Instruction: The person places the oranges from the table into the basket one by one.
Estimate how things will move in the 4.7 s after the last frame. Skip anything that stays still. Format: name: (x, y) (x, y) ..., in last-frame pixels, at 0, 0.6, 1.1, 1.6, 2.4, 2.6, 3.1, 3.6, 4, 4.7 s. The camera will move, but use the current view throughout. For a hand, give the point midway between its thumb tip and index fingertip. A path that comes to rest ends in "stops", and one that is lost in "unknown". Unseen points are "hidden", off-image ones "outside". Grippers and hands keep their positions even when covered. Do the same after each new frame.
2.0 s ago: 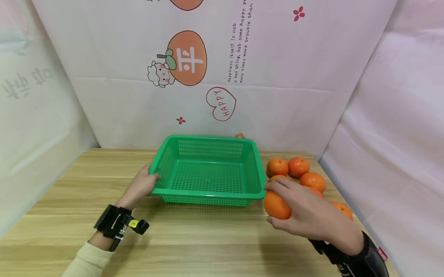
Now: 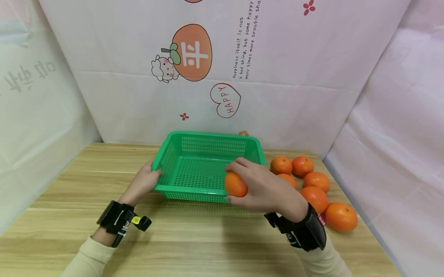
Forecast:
orange: (237, 184) (224, 178) (219, 175) (202, 170) (193, 163) (190, 163) (188, 158) (188, 160) (191, 162) (190, 172)
right hand: (230, 187) (218, 182) (213, 179) (198, 176) (189, 169) (186, 169) (184, 163) (183, 162) (186, 164) (186, 177)

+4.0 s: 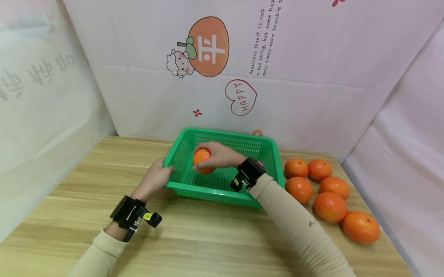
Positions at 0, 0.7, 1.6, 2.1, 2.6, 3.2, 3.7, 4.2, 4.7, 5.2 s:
orange: (204, 161) (203, 171) (200, 178) stops
right hand: (198, 163) (197, 175) (197, 180) (193, 179) (194, 173) (194, 171) (204, 169) (219, 164) (227, 164) (237, 165)

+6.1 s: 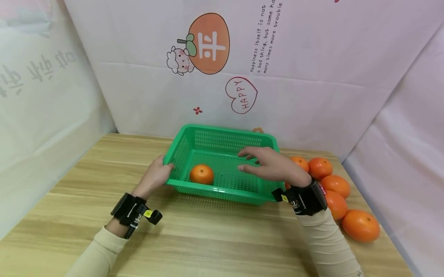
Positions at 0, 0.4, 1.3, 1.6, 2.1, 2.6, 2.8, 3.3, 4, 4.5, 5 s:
right hand: (243, 162) (253, 160) (293, 167) (305, 171) (322, 179) (335, 184) (339, 186) (347, 195) (349, 207) (351, 214) (349, 216)

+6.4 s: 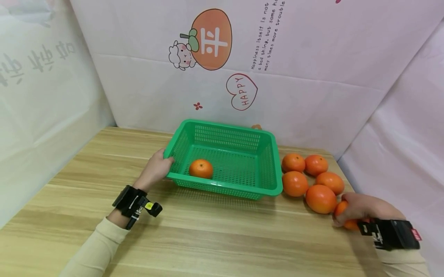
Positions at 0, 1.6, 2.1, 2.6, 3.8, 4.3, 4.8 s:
orange: (350, 215) hidden (336, 193) (330, 189) (320, 187) (316, 184) (312, 182)

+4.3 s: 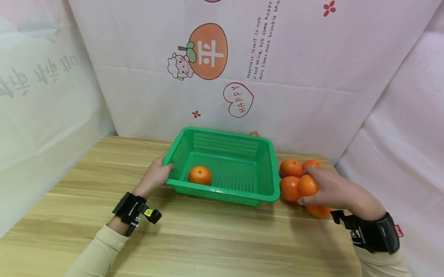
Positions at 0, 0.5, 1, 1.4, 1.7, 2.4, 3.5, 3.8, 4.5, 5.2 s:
orange: (311, 186) (307, 185) (303, 184) (299, 183) (297, 181) (286, 177) (277, 175) (274, 174) (267, 170) (261, 167)
right hand: (301, 189) (300, 189) (296, 188) (293, 188) (289, 187) (280, 182) (272, 180) (270, 179) (263, 176) (258, 173)

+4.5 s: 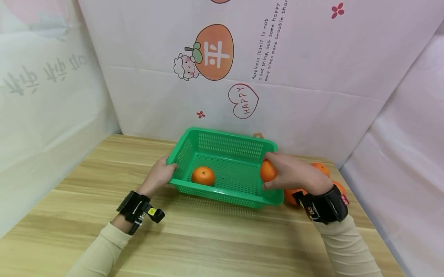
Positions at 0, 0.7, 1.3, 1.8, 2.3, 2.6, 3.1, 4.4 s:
orange: (271, 172) (265, 169) (259, 168) (254, 166) (250, 165) (248, 165) (244, 166) (237, 165)
right hand: (267, 178) (262, 175) (256, 174) (252, 172) (248, 171) (245, 170) (242, 172) (235, 170)

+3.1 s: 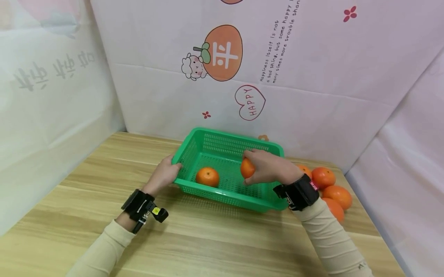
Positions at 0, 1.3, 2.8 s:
orange: (250, 168) (243, 167) (237, 166)
right hand: (248, 174) (241, 172) (234, 170)

